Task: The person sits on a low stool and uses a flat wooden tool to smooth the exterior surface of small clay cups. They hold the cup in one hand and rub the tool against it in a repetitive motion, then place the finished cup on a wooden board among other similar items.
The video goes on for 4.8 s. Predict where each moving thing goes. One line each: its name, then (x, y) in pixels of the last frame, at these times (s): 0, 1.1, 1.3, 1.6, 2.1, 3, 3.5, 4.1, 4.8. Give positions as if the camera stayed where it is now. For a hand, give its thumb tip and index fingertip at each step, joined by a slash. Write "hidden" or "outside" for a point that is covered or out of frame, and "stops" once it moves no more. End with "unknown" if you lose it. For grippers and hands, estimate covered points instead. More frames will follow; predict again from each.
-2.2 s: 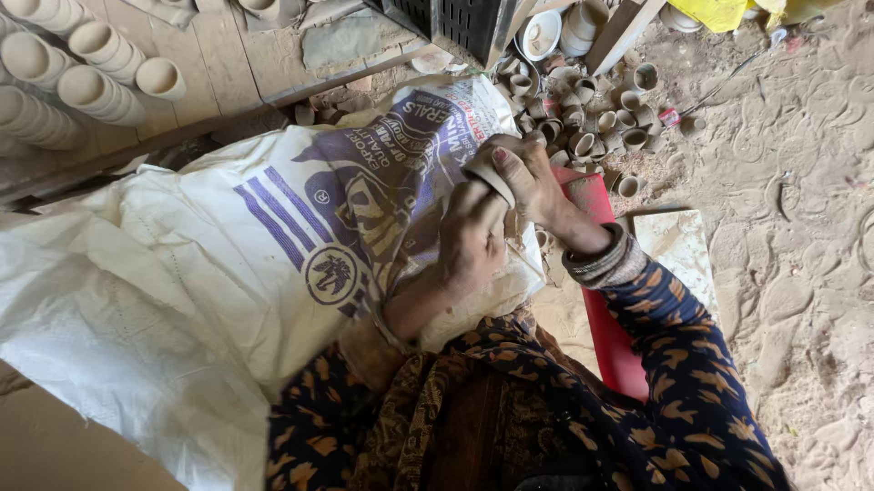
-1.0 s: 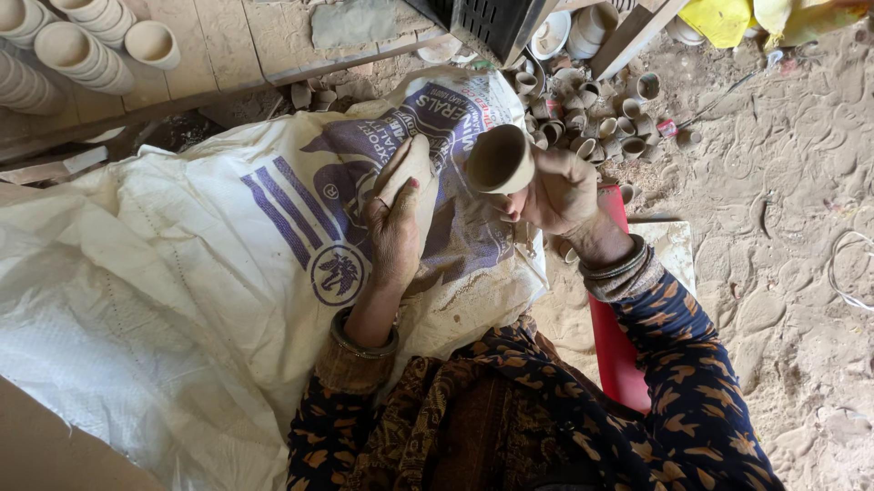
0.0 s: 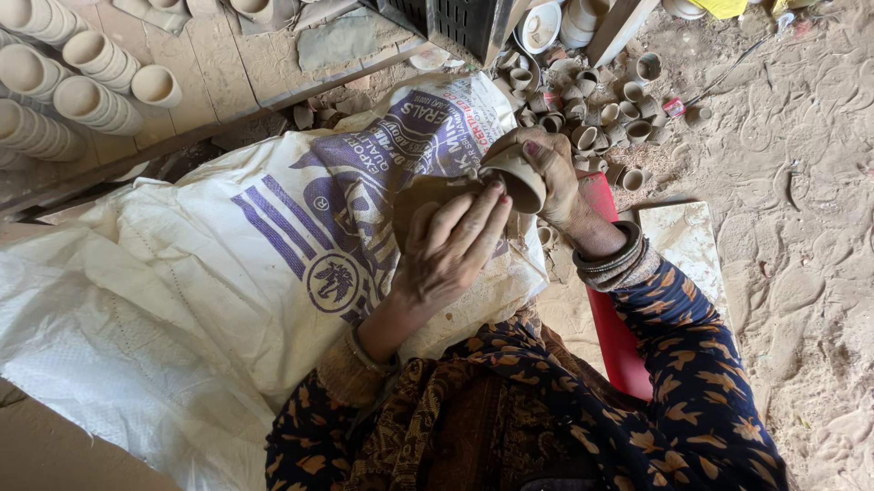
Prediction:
flat beige smoothing tool: (426, 205) (479, 224) (436, 202) (458, 218) (416, 213) (412, 225) (399, 221) (396, 218) (426, 229)
small ribbed clay cup: (515, 177) (498, 176) (495, 170) (517, 166) (536, 160) (451, 177) (463, 168) (453, 176) (448, 186)
left hand: (497, 220)/(499, 204) (490, 217)/(501, 189) (492, 215)/(500, 198) (469, 229)/(480, 211) (413, 220)/(414, 173) (396, 206)/(403, 167) (376, 205)/(388, 170) (377, 201)/(388, 168) (417, 210)/(426, 184)
right hand: (533, 149)/(492, 161) (507, 148)/(481, 163) (497, 150)/(483, 157) (501, 162)/(500, 143) (553, 120)/(503, 147) (487, 150)/(447, 163) (483, 163)/(458, 183) (484, 155)/(447, 183) (455, 224)/(439, 182)

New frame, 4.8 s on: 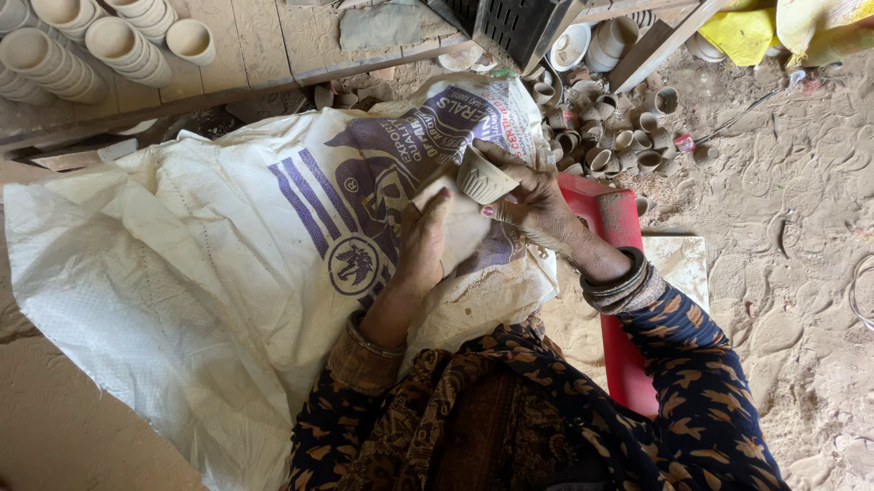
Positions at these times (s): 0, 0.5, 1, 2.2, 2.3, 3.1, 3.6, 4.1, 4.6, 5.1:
flat beige smoothing tool: (455, 218) (467, 203) (494, 198) (475, 190) (487, 197) (493, 193) (453, 182) (438, 196) (471, 203) (474, 191)
small ribbed clay cup: (485, 177) (494, 183) (510, 181) (500, 189) (507, 189) (511, 192) (483, 202) (476, 215) (500, 204) (496, 193)
left hand: (450, 197)/(460, 173) (475, 200)/(469, 170) (491, 188)/(488, 162) (473, 187)/(473, 153) (474, 184)/(471, 151) (479, 204)/(467, 159) (468, 183)/(476, 143) (469, 208)/(435, 155) (464, 187)/(466, 168) (478, 181)/(472, 164)
right hand: (485, 216)/(476, 172) (488, 211)/(485, 184) (507, 193)/(493, 169) (499, 200)/(491, 175) (499, 198)/(489, 176) (497, 204)/(486, 192) (491, 230)/(483, 213) (480, 241)/(472, 226) (487, 233)/(476, 215) (495, 214)/(485, 195)

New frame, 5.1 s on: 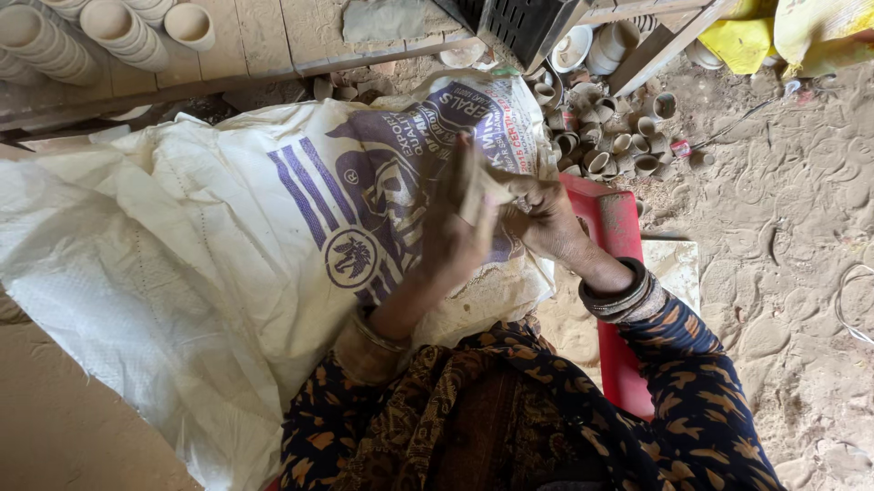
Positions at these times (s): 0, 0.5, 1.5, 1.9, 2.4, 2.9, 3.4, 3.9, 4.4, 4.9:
flat beige smoothing tool: (474, 188) (466, 177) hidden hidden (61, 65) (126, 123) (219, 91) outside (338, 20) (311, 39)
small ribbed clay cup: (498, 188) (495, 190) (490, 119) (422, 94) outside (183, 9) (218, 1) stops
small ribbed clay cup: hidden hidden hidden hidden outside outside (344, 35) (398, 18) (486, 66) hidden
left hand: (478, 178)/(471, 160) (484, 187)/(495, 175) unknown
right hand: (494, 211)/(485, 192) (489, 222)/(480, 213) (522, 162)/(512, 141) (486, 133)/(468, 116) (289, 67)/(267, 62) (281, 94)/(246, 68) (356, 34)/(350, 29) (419, 14)/(406, 6) (482, 71)/(475, 67) (454, 87)/(455, 83)

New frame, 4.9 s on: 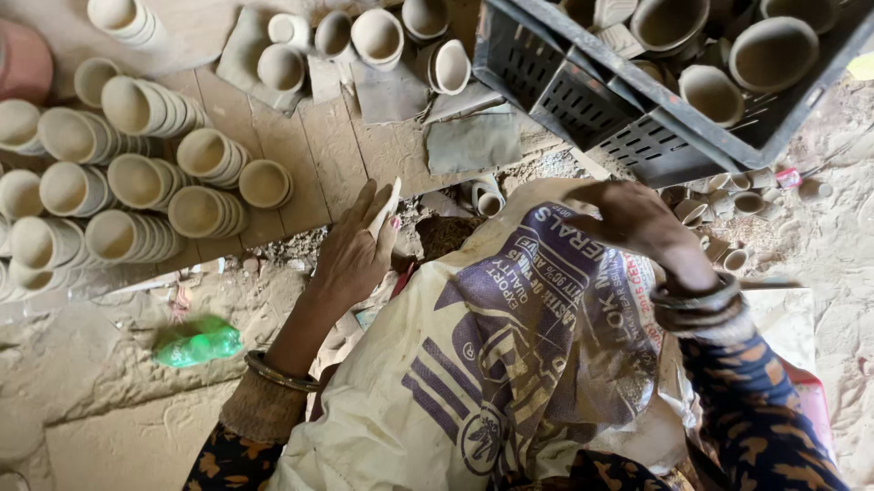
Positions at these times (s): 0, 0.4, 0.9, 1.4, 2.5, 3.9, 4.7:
flat beige smoothing tool: (388, 209) (356, 240) (357, 239) (382, 238) (249, 203) (634, 158) (683, 328)
small ribbed clay cup: (449, 65) (448, 87) (463, 135) (540, 180) (515, 215) (723, 251) (719, 362)
left hand: (399, 221)/(392, 184) (349, 246)/(344, 212) (368, 250)/(365, 219) (375, 248)/(376, 217) (236, 195)/(256, 167) (605, 138)/(639, 127) (686, 310)/(665, 220)
right hand: (563, 221)/(559, 201) (450, 140)/(439, 120) (510, 117)/(505, 124) (560, 132)/(527, 144) (530, 179)/(484, 190) (643, 256)/(705, 182) (652, 321)/(647, 315)

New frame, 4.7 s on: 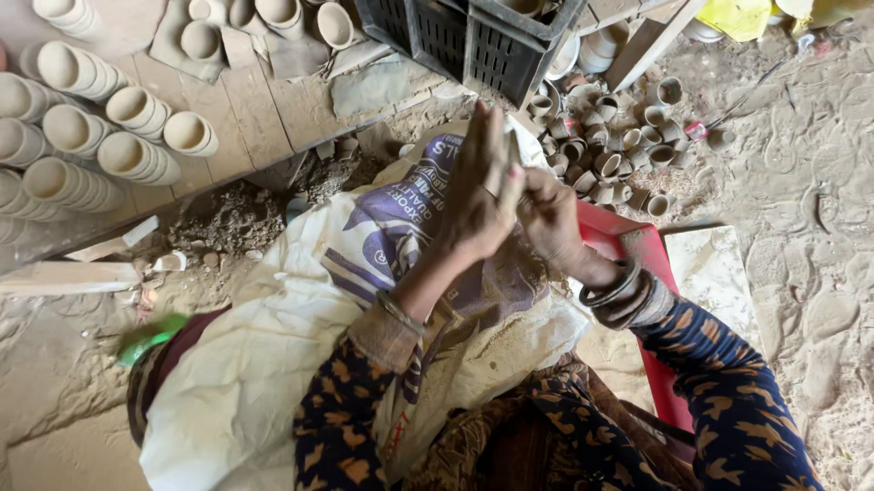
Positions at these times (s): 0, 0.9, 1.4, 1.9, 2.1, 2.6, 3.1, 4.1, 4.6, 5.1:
flat beige smoothing tool: (505, 166) (435, 189) (446, 202) (458, 234) (429, 205) (456, 231) (470, 240) (442, 213) (455, 228) (445, 250)
small ribbed clay cup: (524, 177) (465, 222) (486, 198) (485, 209) (468, 216) (482, 203) (485, 207) (468, 218) (479, 226) (470, 228)
left hand: (492, 137)/(477, 83) (426, 190)/(440, 161) (449, 213)/(437, 174) (445, 220)/(427, 186) (414, 215)/(430, 188) (452, 230)/(436, 190) (465, 233)/(450, 195) (451, 224)/(450, 222) (445, 220)/(447, 202) (408, 228)/(436, 192)
right hand: (512, 198)/(501, 185) (490, 242)/(479, 235) (496, 227)/(488, 221) (487, 238)/(477, 227) (491, 237)/(480, 223) (496, 229)/(490, 223) (492, 230)/(484, 223) (490, 241)/(473, 228) (494, 242)/(475, 236) (486, 258)/(472, 237)

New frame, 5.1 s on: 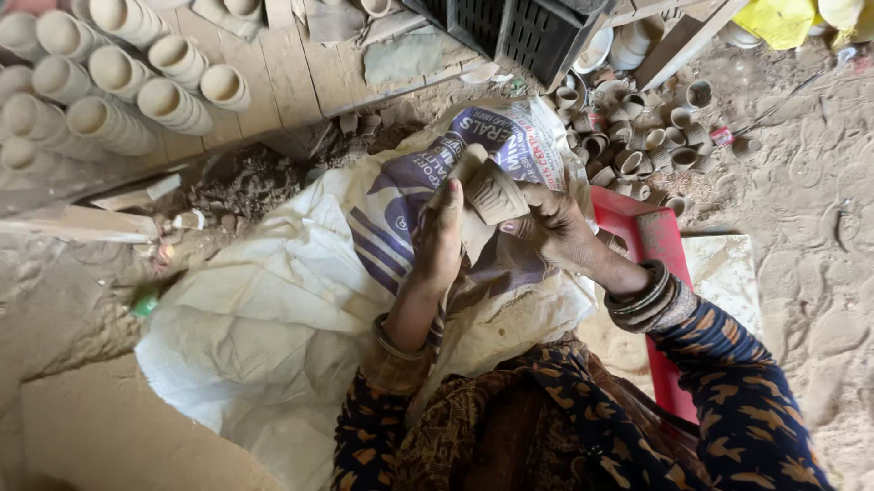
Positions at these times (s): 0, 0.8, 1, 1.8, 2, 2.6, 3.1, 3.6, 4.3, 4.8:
flat beige smoothing tool: (472, 205) (458, 170) (490, 183) (467, 164) (500, 203) (446, 173) (484, 213) (471, 179) (451, 172) (472, 194)
small ribbed clay cup: (494, 192) (491, 204) (521, 189) (495, 192) (522, 199) (493, 202) (503, 186) (505, 208) (493, 204) (503, 194)
left hand: (440, 177)/(467, 148) (469, 175)/(466, 126) (481, 175)/(472, 127) (455, 175)/(469, 138) (490, 185)/(460, 139) (434, 160)/(450, 129) (475, 202)/(448, 152) (479, 185)/(477, 132) (462, 178)/(459, 136) (466, 193)/(455, 143)
right hand: (508, 223)/(496, 200) (515, 223)/(494, 209) (514, 211)/(504, 194) (510, 221)/(502, 207) (506, 219)/(495, 207) (506, 226)/(495, 211) (504, 223)/(500, 208) (508, 231)/(497, 215) (508, 230)/(500, 218) (510, 223)/(501, 206)

